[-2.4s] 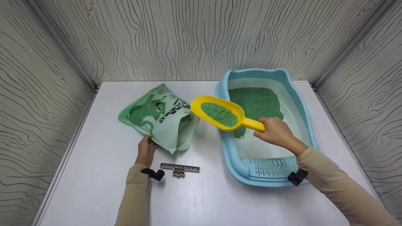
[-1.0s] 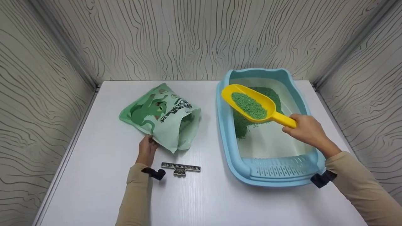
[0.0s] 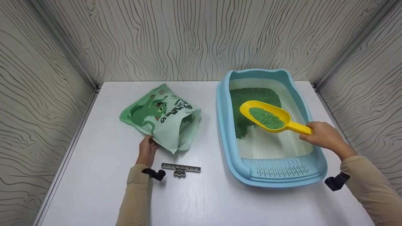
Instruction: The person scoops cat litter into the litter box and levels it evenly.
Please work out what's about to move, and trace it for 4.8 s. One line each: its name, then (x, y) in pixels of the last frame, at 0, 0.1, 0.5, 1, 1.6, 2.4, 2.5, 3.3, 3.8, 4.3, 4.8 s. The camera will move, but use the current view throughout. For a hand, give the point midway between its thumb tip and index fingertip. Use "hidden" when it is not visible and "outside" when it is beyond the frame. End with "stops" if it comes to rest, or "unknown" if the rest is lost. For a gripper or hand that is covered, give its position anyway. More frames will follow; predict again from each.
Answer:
yellow plastic scoop: (272, 119) (274, 120) (278, 125) (281, 130) (282, 133) (282, 133) (283, 132) (283, 129) (286, 128) stops
right hand: (306, 141) (308, 141) (312, 145) (317, 147) (318, 147) (317, 146) (317, 146) (318, 142) (323, 141) stops

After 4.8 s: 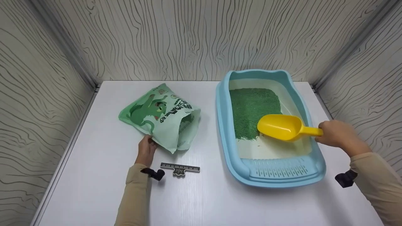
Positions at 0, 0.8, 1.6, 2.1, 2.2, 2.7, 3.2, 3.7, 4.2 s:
yellow plastic scoop: (286, 128) (279, 123) (267, 111) (246, 115) (243, 115) (227, 123) (216, 131) (209, 132) (204, 137)
left hand: (159, 139) (159, 139) (158, 142) (153, 143) (152, 143) (157, 130) (172, 125) (187, 125) (184, 123)
right hand: (323, 143) (316, 141) (304, 135) (282, 137) (279, 137) (264, 142) (254, 146) (241, 148) (236, 153)

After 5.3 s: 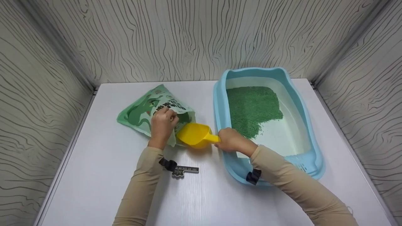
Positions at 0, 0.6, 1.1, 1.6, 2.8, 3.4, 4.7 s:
yellow plastic scoop: (197, 136) (193, 135) (189, 133) (184, 130) (183, 127) (182, 129) (184, 130)
right hand: (223, 150) (216, 148) (210, 146) (202, 144) (198, 142) (198, 147) (200, 155)

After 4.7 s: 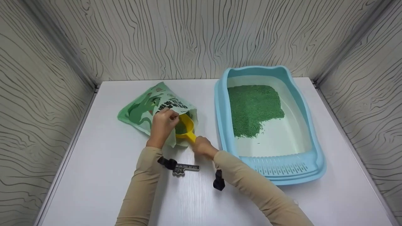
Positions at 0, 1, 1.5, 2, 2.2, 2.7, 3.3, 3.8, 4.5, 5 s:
yellow plastic scoop: (185, 129) (191, 130) (195, 131) (202, 132) (206, 132) (214, 129) (218, 122) (219, 118) (233, 111) (245, 109)
left hand: (182, 122) (182, 121) (181, 121) (182, 120) (182, 120) (182, 121) (183, 122) (167, 124) (152, 139) (154, 142)
right hand: (200, 153) (212, 157) (222, 158) (235, 158) (239, 157) (249, 152) (253, 147) (253, 145) (266, 139) (278, 136)

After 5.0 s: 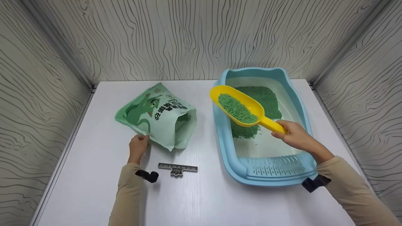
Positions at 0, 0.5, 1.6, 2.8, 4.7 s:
yellow plastic scoop: (243, 110) (256, 108) (274, 111) (286, 124) (287, 136)
right hand: (276, 137) (289, 135) (307, 138) (321, 149) (319, 154)

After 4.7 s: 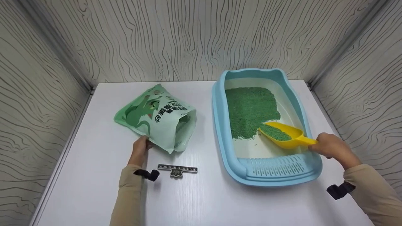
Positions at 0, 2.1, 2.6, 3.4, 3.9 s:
right hand: (318, 154) (310, 144) (302, 140) stops

